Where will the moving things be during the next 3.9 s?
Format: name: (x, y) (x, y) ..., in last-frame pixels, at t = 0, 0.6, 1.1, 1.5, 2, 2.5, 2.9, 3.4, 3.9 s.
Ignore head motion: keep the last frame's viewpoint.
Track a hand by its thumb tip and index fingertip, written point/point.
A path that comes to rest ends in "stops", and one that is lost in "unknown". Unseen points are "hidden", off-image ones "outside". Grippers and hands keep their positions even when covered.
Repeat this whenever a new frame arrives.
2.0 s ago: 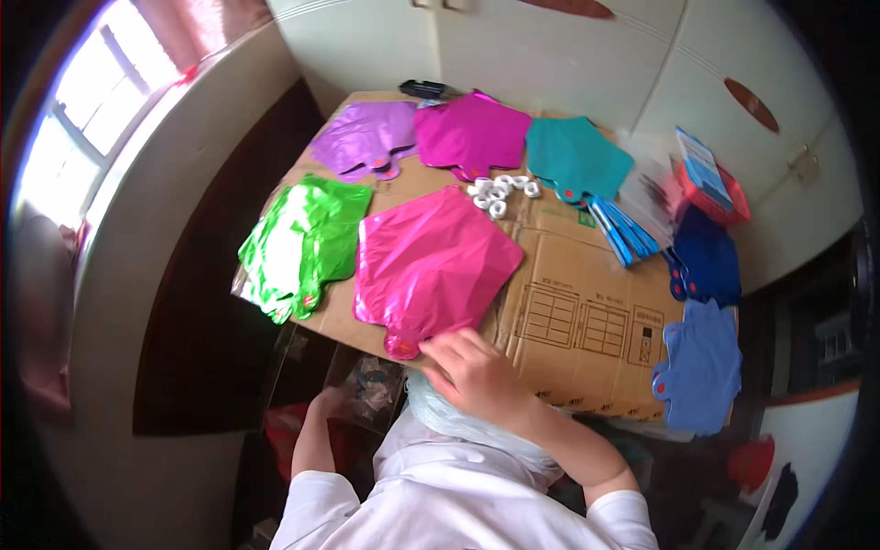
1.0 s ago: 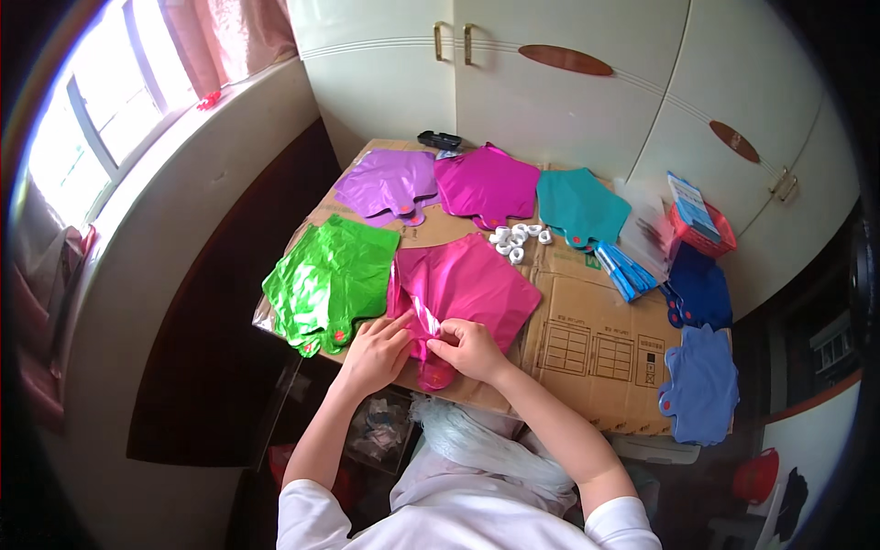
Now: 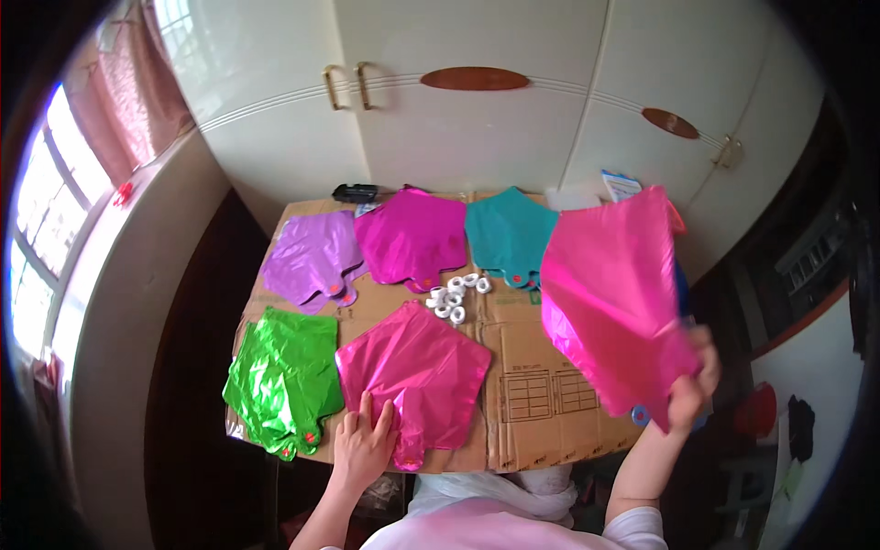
pink star-shaped foil balloon: (616, 300) (539, 387) stops
bunch of star-shaped foil balloons with a light blue top one: (673, 377) (673, 377) (673, 377) (673, 377) (673, 377) (681, 375) (679, 377) (678, 377) (795, 355)
left hand: (395, 432)/(388, 403) (382, 429)/(379, 401) (374, 422)/(362, 398) (377, 423)/(369, 404) (516, 417)/(529, 394) (621, 377)/(640, 356) (628, 380)/(650, 367) (635, 368)/(641, 366) (629, 364)/(639, 362)
right hand: (666, 377)/(669, 359) (525, 457)/(521, 443) (572, 352)/(584, 338) (586, 325)/(582, 320) (637, 372)/(651, 360) (644, 373)/(647, 377) (651, 374)/(647, 376) (710, 380)/(705, 376) (787, 339)/(790, 338)

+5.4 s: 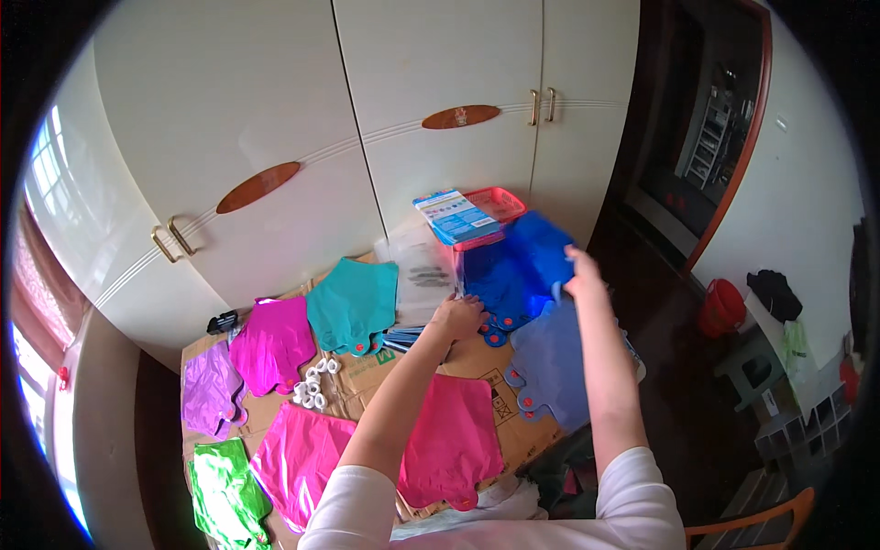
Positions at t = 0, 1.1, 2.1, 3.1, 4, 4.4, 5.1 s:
bunch of star-shaped foil balloons with a light blue top one: (543, 252) (342, 301) (352, 271) (269, 346) (275, 336) (276, 328) (190, 346)
left hand: (477, 322)/(470, 311) (302, 358)/(297, 348) (337, 345)/(341, 336) (256, 397)/(251, 391) (280, 394)/(268, 380) (278, 394)/(277, 381) (226, 429)/(221, 423)
right hand: (556, 243)/(553, 244) (333, 345)/(339, 339) (378, 240)/(384, 248) (271, 381)/(274, 377) (278, 370)/(283, 366) (282, 323)/(289, 325) (206, 385)/(209, 386)

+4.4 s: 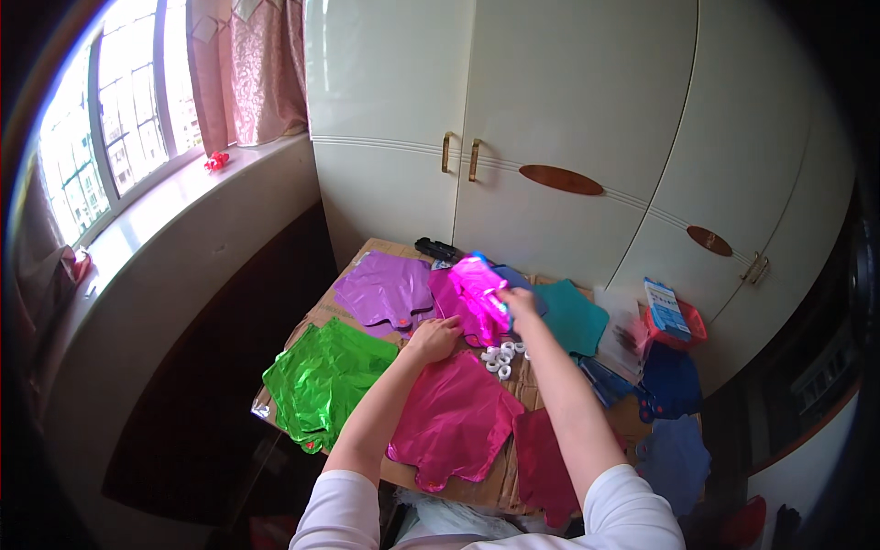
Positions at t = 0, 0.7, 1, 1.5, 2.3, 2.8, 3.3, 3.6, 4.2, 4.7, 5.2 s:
bunch of star-shaped foil balloons with a light blue top one: (492, 290) (426, 245) (384, 284) (385, 282) (383, 282) (409, 252) (354, 315) (335, 371) (332, 369) (413, 280) (623, 400)
left hand: (455, 339)/(460, 329) (384, 328)/(381, 320) (348, 333)/(345, 326) (363, 327)/(365, 310) (364, 327)/(367, 314) (372, 328)/(375, 325) (328, 352)/(327, 339) (285, 381)/(282, 371) (304, 433)/(301, 421) (310, 428)/(304, 420) (438, 452)/(441, 431)
right hand: (497, 290)/(501, 296) (402, 283)/(402, 285) (373, 321)/(377, 318) (377, 314)/(380, 309) (376, 311)/(381, 312) (434, 243)/(437, 245) (335, 362)/(337, 363) (316, 422)/(319, 422) (313, 415)/(316, 408) (436, 275)/(442, 277) (603, 467)/(609, 469)

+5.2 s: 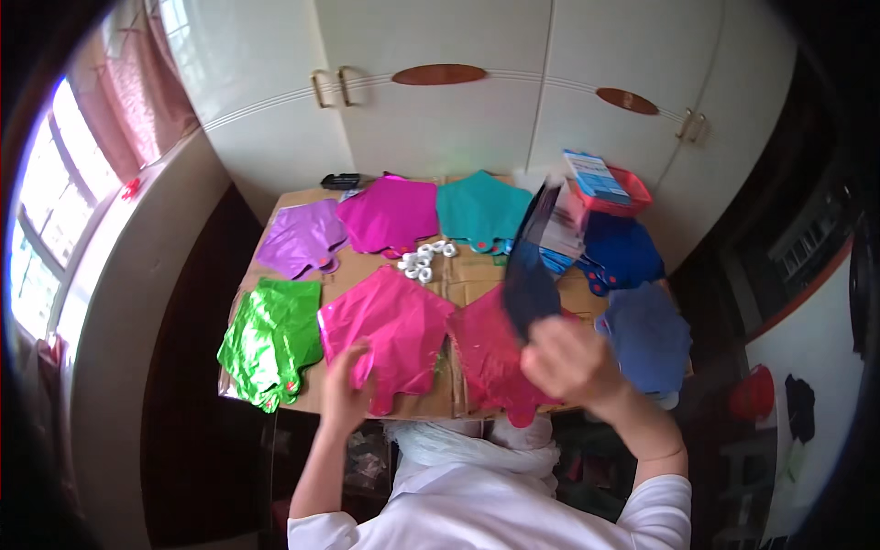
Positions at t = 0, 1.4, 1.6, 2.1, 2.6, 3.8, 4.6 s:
pink star-shaped foil balloon: (495, 351) hidden hidden (490, 393) (487, 405) hidden hidden
bunch of star-shaped foil balloons with a light blue top one: (532, 268) (494, 374) (502, 378) (521, 394) (514, 403) (484, 377) (491, 382)
left hand: (375, 374)/(371, 352) (500, 438)/(511, 443) (498, 441)/(502, 444) (485, 460)/(489, 454) (481, 461)/(491, 444) (478, 438)/(498, 452) (464, 419)/(500, 443)
right hand: (535, 349)/(539, 350) (543, 356)/(550, 328) (537, 347)/(544, 319) (520, 308)/(518, 301) (514, 317)/(509, 312) (482, 302)/(479, 304) (488, 302)/(499, 304)

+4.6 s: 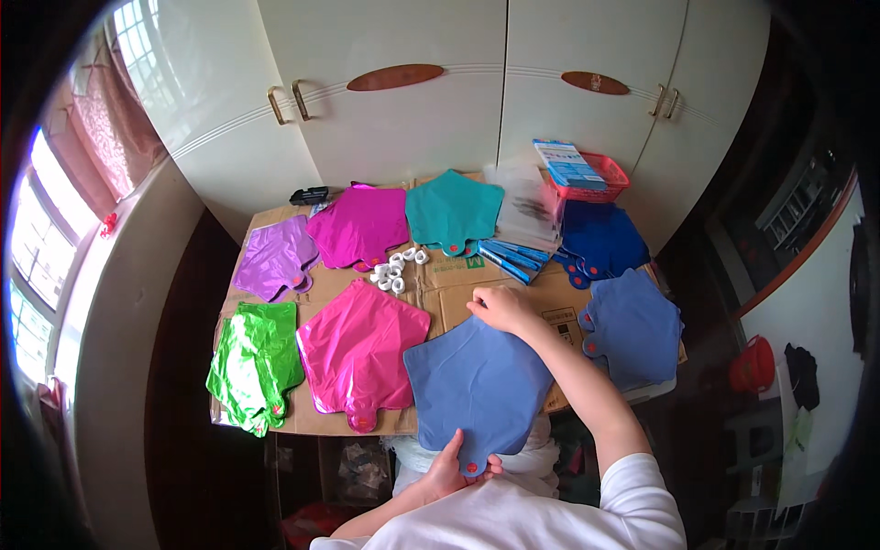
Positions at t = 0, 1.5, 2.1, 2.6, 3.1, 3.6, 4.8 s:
bunch of star-shaped foil balloons with a light blue top one: (477, 388) (488, 372) (489, 346) (490, 344) (488, 356) (491, 379) (489, 342)
left hand: (454, 427)/(493, 449) (493, 424)/(508, 432) (500, 399)/(509, 404) (500, 399)/(508, 403) (496, 414)/(503, 421) (487, 436)/(493, 443) (467, 387)/(472, 387)
right hand: (467, 307)/(479, 307) (483, 292)/(486, 289) (486, 336)/(487, 320) (486, 345)/(486, 323) (501, 308)/(510, 285) (491, 293)/(499, 298) (473, 347)/(472, 321)

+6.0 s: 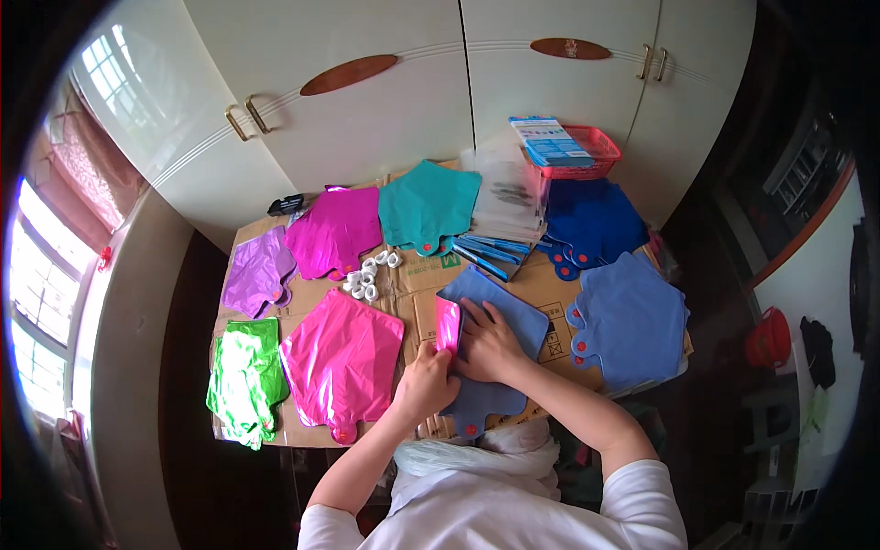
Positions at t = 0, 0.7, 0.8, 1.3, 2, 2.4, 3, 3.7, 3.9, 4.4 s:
pink star-shaped foil balloon: (448, 327) hidden hidden hidden (447, 332) (449, 345) (456, 352) (458, 350) (458, 352) (460, 358)
left hand: (450, 376)/(443, 364) (423, 331)/(409, 331) (424, 332)/(409, 332) (430, 341)/(416, 335) (452, 367)/(443, 352) (453, 371)/(445, 356) (447, 374)/(456, 328) (449, 380)/(453, 328) (449, 376)/(446, 315) (453, 352)/(442, 304)
right hand: (451, 357)/(448, 322) (447, 352)/(441, 318) (447, 348)/(441, 318) (448, 337)/(442, 308) (459, 316)/(456, 306) (459, 313)/(466, 311) (467, 314)/(468, 309) (460, 390)/(468, 338) (460, 400)/(468, 338) (463, 403)/(469, 340)

